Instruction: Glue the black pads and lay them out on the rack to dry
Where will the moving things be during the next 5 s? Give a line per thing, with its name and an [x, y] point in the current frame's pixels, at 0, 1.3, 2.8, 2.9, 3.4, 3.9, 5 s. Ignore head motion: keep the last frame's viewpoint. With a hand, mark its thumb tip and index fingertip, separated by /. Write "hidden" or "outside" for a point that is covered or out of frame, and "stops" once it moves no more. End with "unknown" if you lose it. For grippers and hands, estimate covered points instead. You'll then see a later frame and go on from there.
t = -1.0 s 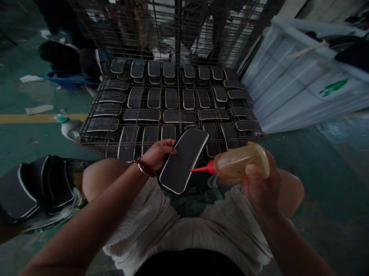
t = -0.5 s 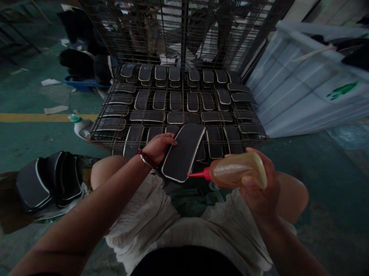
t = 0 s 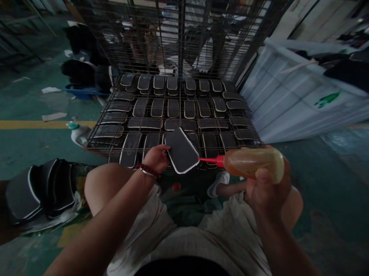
glue squeeze bottle with red nozzle: [251, 163] [240, 170] [211, 166] [211, 165] [226, 169] [221, 177] [275, 145]
black pad with white edge: [181, 150] [182, 148] [197, 143] [200, 147] [198, 156] [197, 164] [193, 170]
left hand: [172, 149]/[175, 140] [173, 150]/[173, 142] [200, 150]/[202, 154] [203, 152]/[206, 156] [175, 165]/[179, 163] [195, 168]/[200, 156] [185, 173]/[194, 160]
right hand: [261, 169]/[274, 149] [250, 174]/[264, 154] [225, 164]/[218, 159] [224, 162]/[217, 157] [238, 160]/[225, 156] [230, 165]/[220, 162] [288, 146]/[293, 136]

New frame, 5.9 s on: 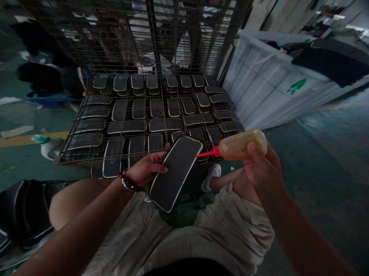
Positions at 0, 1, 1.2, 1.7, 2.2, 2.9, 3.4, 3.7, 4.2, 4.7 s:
glue squeeze bottle with red nozzle: [240, 146] [226, 166] [224, 173] [223, 178] [208, 169] [215, 155] [219, 152] [220, 137] [221, 137] [214, 148]
black pad with white edge: [176, 173] [171, 171] [169, 168] [165, 160] [166, 155] [176, 165] [177, 163] [182, 161] [182, 158] [182, 157]
left hand: [169, 172]/[178, 159] [168, 165]/[175, 154] [166, 162]/[173, 151] [160, 154]/[165, 145] [160, 152]/[160, 144] [170, 164]/[175, 151] [172, 163]/[177, 151] [178, 162]/[183, 150] [175, 158]/[182, 147] [177, 157]/[182, 145]
right hand: [250, 144]/[252, 136] [234, 170]/[238, 147] [232, 181]/[237, 152] [231, 187]/[237, 156] [218, 162]/[213, 159] [221, 158]/[228, 138] [227, 144]/[223, 140] [227, 134]/[229, 127] [224, 143]/[231, 126] [221, 142]/[222, 133]

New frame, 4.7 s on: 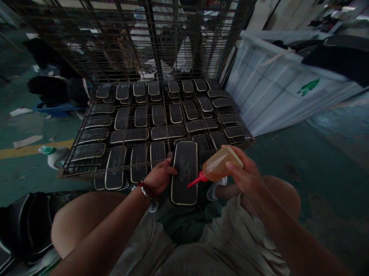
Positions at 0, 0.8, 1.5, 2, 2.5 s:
glue squeeze bottle with red nozzle: [221, 164] [304, 114] [306, 118] stops
black pad with white edge: [185, 172] [216, 123] [239, 109] [241, 109] [243, 109]
left hand: [180, 174]/[185, 159] [212, 122]/[216, 117] [236, 105]/[240, 104] [240, 107]/[242, 102] [241, 115]/[240, 102]
right hand: [229, 158]/[228, 146] [321, 116]/[312, 109] [319, 117]/[312, 113] stops

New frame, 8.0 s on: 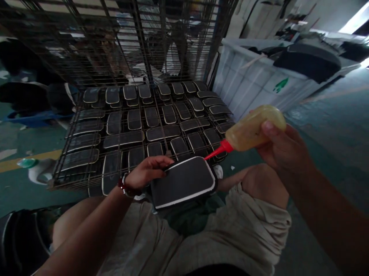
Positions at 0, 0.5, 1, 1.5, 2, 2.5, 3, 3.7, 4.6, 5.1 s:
glue squeeze bottle with red nozzle: [253, 129] [237, 135] [235, 135] [234, 135] [235, 135] [240, 140] [239, 138] [240, 138] [223, 151] [213, 164]
black pad with white edge: [183, 182] [177, 186] [177, 186] [178, 185] [177, 184] [176, 180] [176, 178] [176, 170] [173, 171] [168, 169]
left hand: [168, 177]/[174, 165] [168, 180]/[176, 171] [167, 180]/[174, 171] [164, 179]/[173, 170] [163, 177]/[171, 167] [162, 174]/[168, 163] [162, 172]/[167, 162] [163, 167]/[166, 156] [164, 165]/[164, 156] [160, 163]/[160, 156]
right hand: [264, 123]/[259, 115] [239, 139]/[239, 115] unknown

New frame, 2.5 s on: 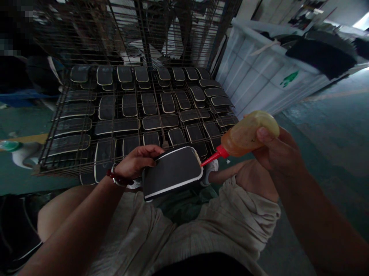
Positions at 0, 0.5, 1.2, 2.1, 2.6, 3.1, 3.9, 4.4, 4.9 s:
glue squeeze bottle with red nozzle: [248, 134] [246, 131] [246, 132] [226, 145] [215, 159] [210, 168] [210, 145] [199, 149] [189, 152]
black pad with white edge: [172, 172] [172, 171] [173, 162] [170, 163] [165, 161] [158, 155] [151, 138] [148, 136] [146, 136]
left hand: [158, 166]/[165, 154] [158, 164]/[164, 154] [159, 158]/[163, 147] [160, 157]/[161, 147] [155, 154]/[156, 146] [148, 149]/[147, 143] [137, 140]/[137, 133] [135, 139]/[132, 132] [134, 138]/[132, 131]
right hand: [258, 129]/[254, 120] [258, 126]/[255, 122] [257, 125]/[257, 122] [237, 142]/[238, 134] [224, 160]/[227, 140] [217, 173]/[221, 146] [215, 149]/[229, 130] unknown

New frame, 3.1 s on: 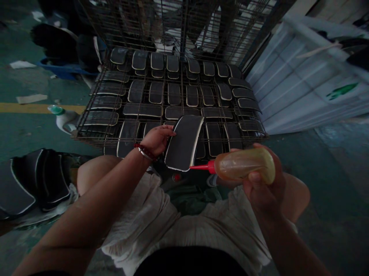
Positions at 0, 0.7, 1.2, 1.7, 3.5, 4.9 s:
glue squeeze bottle with red nozzle: [242, 166] [250, 142] [234, 144] [221, 146] hidden [270, 148]
black pad with white edge: [184, 143] [178, 126] [176, 123] [174, 123] hidden [205, 148]
left hand: [176, 135]/[176, 129] [166, 125]/[166, 118] [164, 123]/[163, 116] [163, 123]/[162, 116] unknown
right hand: [252, 172]/[259, 146] [257, 148]/[278, 130] unknown

